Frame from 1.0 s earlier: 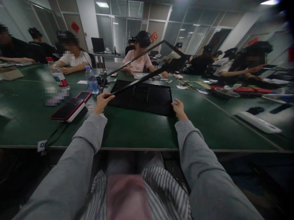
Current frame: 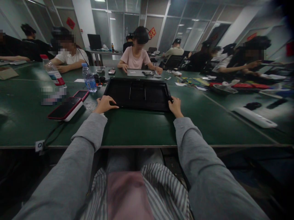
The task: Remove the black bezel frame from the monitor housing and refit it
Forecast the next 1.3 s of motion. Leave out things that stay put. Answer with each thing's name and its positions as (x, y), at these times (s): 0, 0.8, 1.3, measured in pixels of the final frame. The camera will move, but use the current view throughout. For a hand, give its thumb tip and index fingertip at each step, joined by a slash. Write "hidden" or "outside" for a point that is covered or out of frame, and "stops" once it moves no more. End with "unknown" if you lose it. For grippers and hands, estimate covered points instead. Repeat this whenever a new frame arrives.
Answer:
left hand: (128, 106)/(124, 104) (116, 100)/(116, 99) (115, 99)/(113, 99)

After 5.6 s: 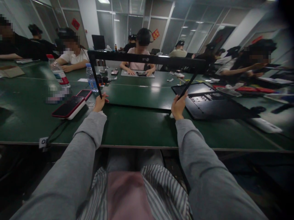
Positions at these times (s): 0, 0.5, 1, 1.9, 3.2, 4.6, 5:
black bezel frame: (142, 84) (140, 83) (138, 92) (138, 98) (139, 99) (139, 96) (141, 92)
black monitor housing: (209, 100) (209, 100) (209, 100) (209, 100) (209, 100) (209, 100) (191, 99)
left hand: (115, 91)/(116, 96) (114, 94)/(113, 94) (116, 98)/(115, 97) (117, 101)/(116, 101) (118, 99)/(117, 97) (129, 105)/(125, 104) (128, 103)/(124, 102)
right hand: (183, 96)/(192, 90) (177, 101)/(180, 98) (178, 102)/(179, 102) (179, 106)/(179, 106) (179, 105)/(179, 101) (206, 102)/(219, 97) unknown

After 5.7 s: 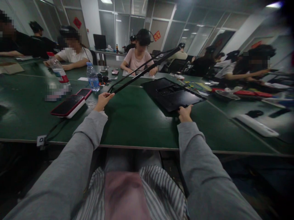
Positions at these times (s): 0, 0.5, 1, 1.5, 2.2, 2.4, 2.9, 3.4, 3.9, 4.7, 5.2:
black bezel frame: (142, 71) (144, 74) (143, 91) (142, 93) (141, 94) stops
black monitor housing: (160, 98) (141, 97) (141, 96) stops
left hand: (124, 94)/(120, 96) (125, 95)/(121, 94) (129, 102)/(124, 100) (129, 106)/(124, 104) (119, 98)/(116, 94) (118, 99)/(117, 96) (119, 100)/(118, 98) (117, 96)/(116, 98) (116, 96)/(113, 97) (127, 100)/(124, 93) (116, 97)/(116, 95)

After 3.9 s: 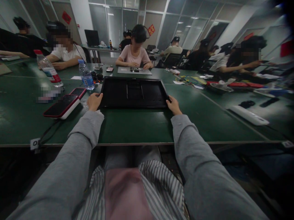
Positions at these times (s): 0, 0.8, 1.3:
left hand: (111, 95)/(108, 96) (123, 98)/(119, 91) (111, 95)/(111, 94)
right hand: (175, 100)/(176, 95) (168, 98)/(174, 92) unknown

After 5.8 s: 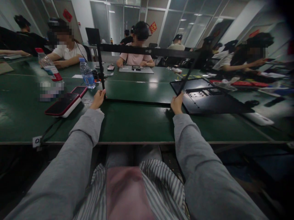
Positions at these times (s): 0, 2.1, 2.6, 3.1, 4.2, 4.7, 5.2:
black bezel frame: (143, 78) (141, 90) (145, 74) (141, 69) (138, 90) stops
black monitor housing: (206, 95) (206, 95) (188, 92) (171, 89) (137, 92) stops
left hand: (114, 89)/(114, 92) (127, 101)/(123, 100) (125, 95)/(121, 95) (123, 91)/(119, 92) (124, 101)/(120, 98) (120, 96)/(116, 92) (116, 96)/(116, 96)
right hand: (180, 97)/(184, 93) (216, 108)/(240, 104) unknown

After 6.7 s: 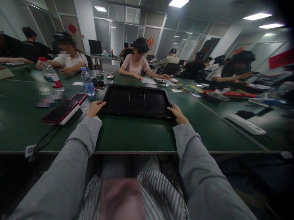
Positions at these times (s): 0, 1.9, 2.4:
black bezel frame: (137, 101) (205, 89) (160, 81)
black monitor housing: (137, 101) (195, 103) (195, 103)
left hand: (114, 103)/(113, 103) (107, 95)/(97, 87) (108, 96)/(96, 88)
right hand: (176, 108)/(177, 104) (209, 110)/(229, 105) (188, 100)/(195, 91)

